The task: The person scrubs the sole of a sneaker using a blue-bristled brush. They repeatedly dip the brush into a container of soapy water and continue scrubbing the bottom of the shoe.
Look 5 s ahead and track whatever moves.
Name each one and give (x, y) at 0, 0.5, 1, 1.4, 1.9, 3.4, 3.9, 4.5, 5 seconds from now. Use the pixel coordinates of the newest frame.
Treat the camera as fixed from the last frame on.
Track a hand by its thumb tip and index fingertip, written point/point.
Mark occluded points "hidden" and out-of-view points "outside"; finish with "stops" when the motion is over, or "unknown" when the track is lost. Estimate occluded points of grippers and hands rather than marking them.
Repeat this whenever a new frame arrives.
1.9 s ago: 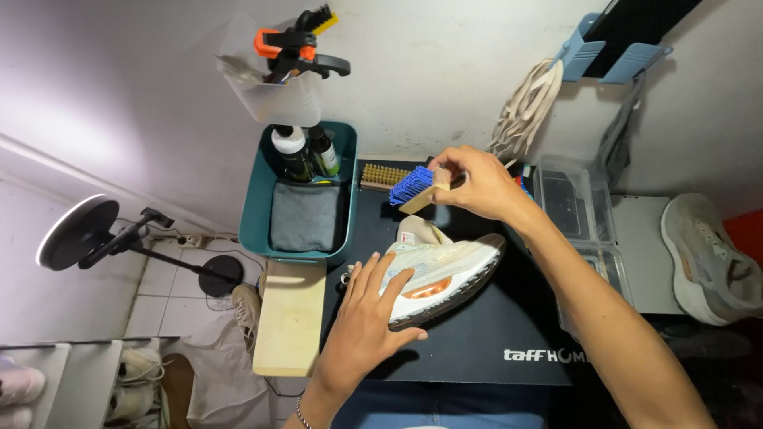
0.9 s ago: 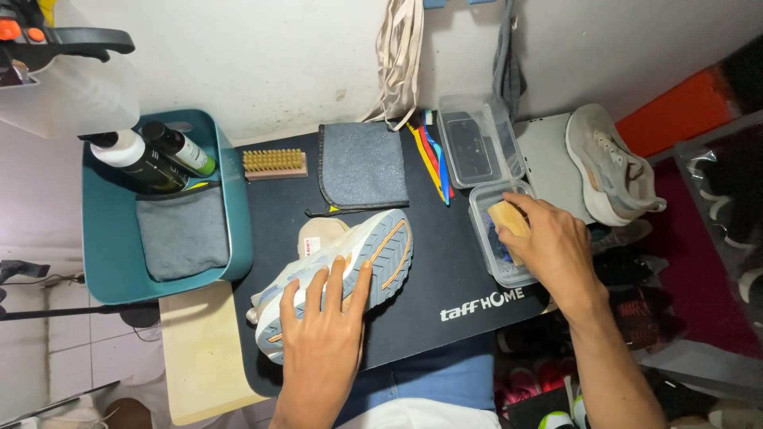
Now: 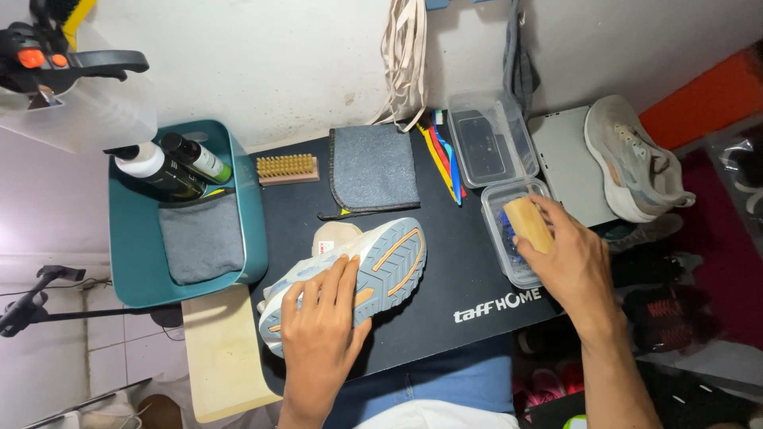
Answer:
beige sneaker with grey and orange sole: (354, 280) (355, 282) (355, 280) (351, 280) (351, 283) (334, 295) (327, 291) (327, 285) (327, 284)
wooden brush with blue bristles: (526, 224) (532, 227) (514, 128) (489, 126) (511, 120) (392, 222) (368, 234) (376, 247) (386, 253)
left hand: (364, 316)/(353, 263) (365, 320)/(354, 267) (369, 318)/(357, 270) (368, 318)/(358, 265) (373, 314)/(336, 258) (311, 337)/(296, 317) (306, 315)/(310, 304) (316, 324)/(321, 311) (299, 311)/(306, 298)
right hand: (519, 242)/(532, 196) (529, 246)/(532, 201) (508, 147)/(520, 93) (486, 151)/(494, 98) (502, 133)/(529, 84) (389, 225)/(390, 197) (364, 235)/(365, 205) (371, 252)/(367, 221) (386, 261)/(377, 231)

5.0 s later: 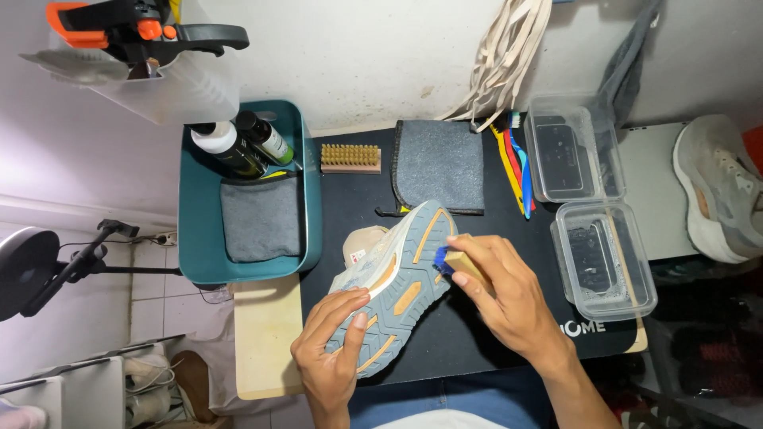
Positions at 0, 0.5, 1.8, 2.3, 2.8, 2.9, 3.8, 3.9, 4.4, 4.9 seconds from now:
wooden brush with blue bristles: (459, 267) (478, 284) (489, 232) (475, 238) (476, 252) (450, 232) (459, 272) (470, 252) (458, 263) (461, 276)
left hand: (360, 314)/(368, 300) (356, 303)/(363, 291) (359, 314)/(366, 302) (357, 314)/(365, 302) (357, 314)/(365, 304) (358, 315)/(365, 305) (346, 295)/(358, 290) (346, 294)/(358, 289) (343, 289)/(356, 284) (343, 285)/(355, 281)
right hand: (459, 276)/(451, 242) (472, 286)/(467, 255) (484, 226)/(489, 193) (468, 235)/(470, 201) (467, 251)/(465, 218) (443, 237)/(441, 206) (451, 278)/(443, 245) (461, 253)/(459, 217) (449, 266)/(440, 233) (454, 280)/(445, 253)

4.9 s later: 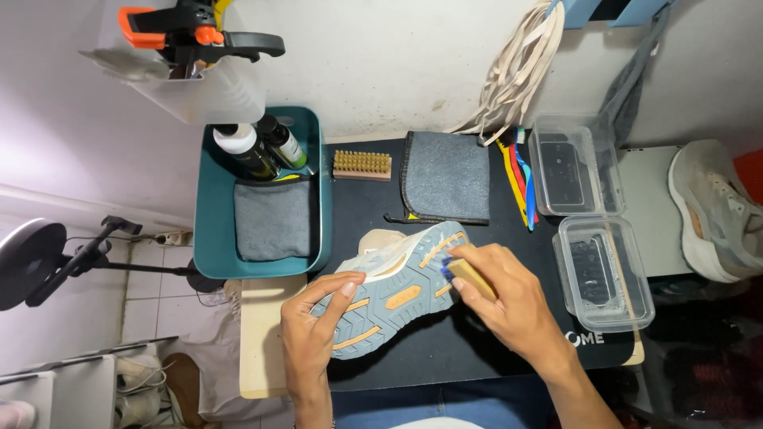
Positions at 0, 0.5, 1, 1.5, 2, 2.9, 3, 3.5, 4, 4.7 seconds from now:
beige sneaker with grey and orange sole: (391, 290) (391, 288) (393, 285) (394, 287) (397, 289) (401, 300) (402, 299) (399, 293) (396, 297) (393, 311)
wooden brush with blue bristles: (466, 278) (452, 292) (462, 291) (453, 273) (461, 310) (494, 253) (484, 235) (504, 269) (501, 244) (494, 270)
left hand: (352, 283)/(363, 280) (349, 278)/(361, 275) (348, 274)/(358, 272) (350, 273)/(360, 272) (350, 289)/(360, 287) (346, 311)/(356, 295) (346, 333)/(379, 286) (435, 332)/(415, 264) (411, 325)/(385, 266) (394, 342)/(419, 282)
right hand: (459, 282)/(450, 256) (442, 295)/(435, 269) (462, 291)/(461, 257) (451, 279)/(444, 245) (460, 309)/(459, 278) (494, 242)/(494, 215) (485, 229)/(473, 202) (511, 257)/(511, 221) (504, 231)/(494, 195) (496, 260)/(492, 234)

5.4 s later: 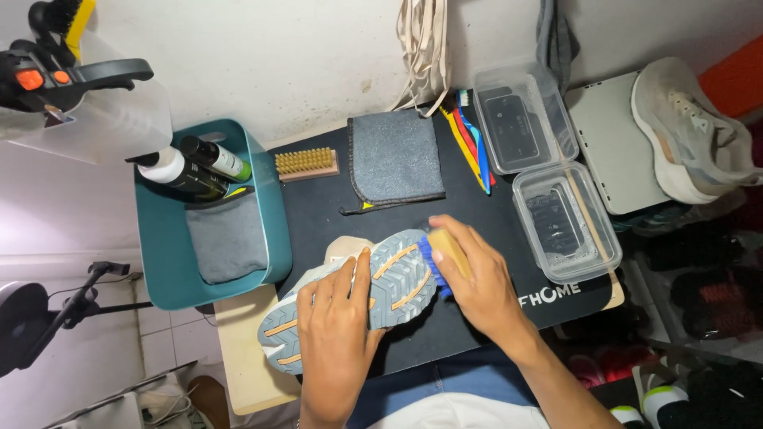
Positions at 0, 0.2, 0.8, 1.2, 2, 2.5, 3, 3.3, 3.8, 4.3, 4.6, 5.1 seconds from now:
beige sneaker with grey and orange sole: (352, 300) (354, 288) (349, 282) (349, 285) (349, 291) (347, 296) (345, 292) (353, 277) (362, 273) (354, 273) (363, 266) (360, 260)
wooden brush with blue bristles: (444, 257) (455, 263) (449, 259) (447, 285) (435, 246) (438, 268) (405, 261) (398, 272) (388, 269) (361, 278) (396, 297) (335, 344)
left hand: (380, 329)/(365, 254) (384, 312)/(363, 241) (386, 306)/(358, 231) (389, 307)/(360, 233) (385, 308)/(360, 243) (390, 317)/(358, 244) (355, 335)/(288, 298) (370, 315)/(297, 288) (383, 309)/(313, 285) (379, 305)/(307, 288) (384, 315)/(306, 284) (319, 339)/(312, 287)
right hand: (439, 250)/(432, 224) (452, 256)/(445, 226) (444, 249)/(441, 218) (439, 280)/(433, 255) (427, 241)/(422, 211) (430, 260)/(423, 233) (395, 254)/(390, 222) (387, 273)/(379, 243) (378, 269)/(372, 239) (351, 278)/(341, 249) (390, 305)/(374, 268) (301, 394)/(327, 332)

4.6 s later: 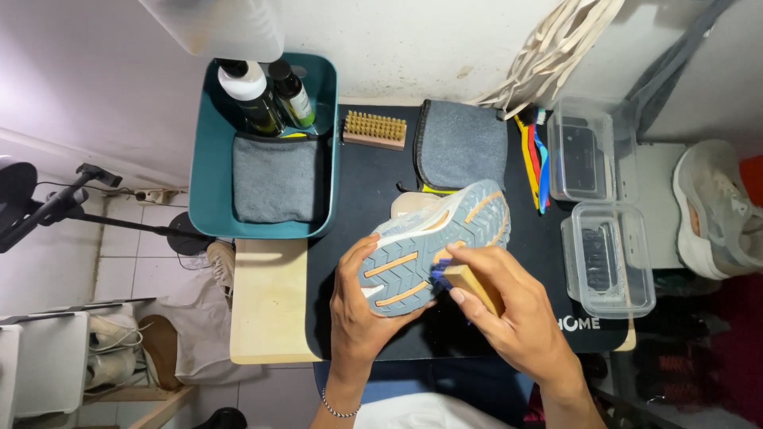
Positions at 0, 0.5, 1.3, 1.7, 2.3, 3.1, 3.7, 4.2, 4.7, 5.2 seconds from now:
beige sneaker with grey and orange sole: (433, 245) (441, 238) (439, 244) (444, 241) (436, 239) (431, 249) (440, 246) (451, 247) (462, 253) (468, 253)
wooden brush with blue bristles: (467, 285) (401, 314) (439, 311) (398, 325) (401, 318) (477, 251) (474, 278) (499, 266) (492, 304) (517, 280)
left hand: (437, 300)/(372, 248) (387, 306)/(375, 252) (424, 287)/(378, 249) (405, 287)/(383, 250) (402, 294)/(386, 261) (434, 301)/(383, 253) (444, 303)/(381, 248) (448, 314)/(401, 243) (460, 322)/(424, 253) (476, 313)/(447, 245)
right hand: (458, 291)/(450, 250) (361, 356)/(391, 301) (410, 323)/(422, 295) (372, 335)/(403, 305) (366, 332)/(401, 303) (452, 256)/(477, 240) (443, 291)/(472, 262) (477, 277)/(495, 255) (481, 331)/(488, 285) (492, 277)/(512, 264)

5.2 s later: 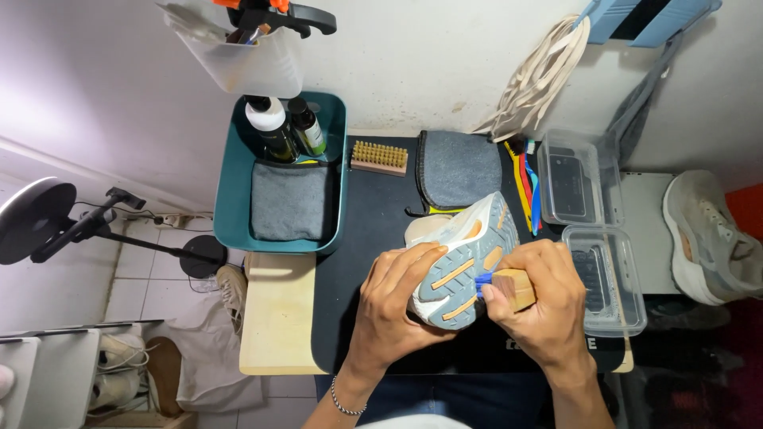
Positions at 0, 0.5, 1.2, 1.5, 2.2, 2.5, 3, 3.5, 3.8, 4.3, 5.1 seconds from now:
beige sneaker with grey and orange sole: (460, 260) (454, 263) (443, 270) (450, 267) (467, 268) (464, 268) (463, 260) (463, 253) (458, 253) (455, 259) (458, 251)
wooden brush with blue bristles: (507, 287) (502, 279) (530, 254) (603, 262) (610, 274) (630, 277) (621, 271) (462, 317) (450, 333) (456, 336) (450, 320)
left hand: (469, 316)/(442, 252) (460, 312)/(440, 256) (445, 326)/(409, 266) (443, 322)/(416, 275) (450, 326)/(427, 276) (450, 325)/(424, 277) (465, 327)/(420, 261) (459, 319)/(427, 264) (427, 307)/(423, 263) (431, 299)/(420, 263) (437, 321)/(422, 261)
right hand: (484, 284)/(502, 273) (473, 274)/(490, 266) (526, 248)/(528, 236) (611, 274)/(616, 237) (596, 281)/(623, 264) (618, 283)/(647, 263) (621, 290)/(655, 260) (450, 361)/(451, 296) (412, 356)/(419, 349) (419, 359)/(425, 344) (410, 358)/(418, 333)

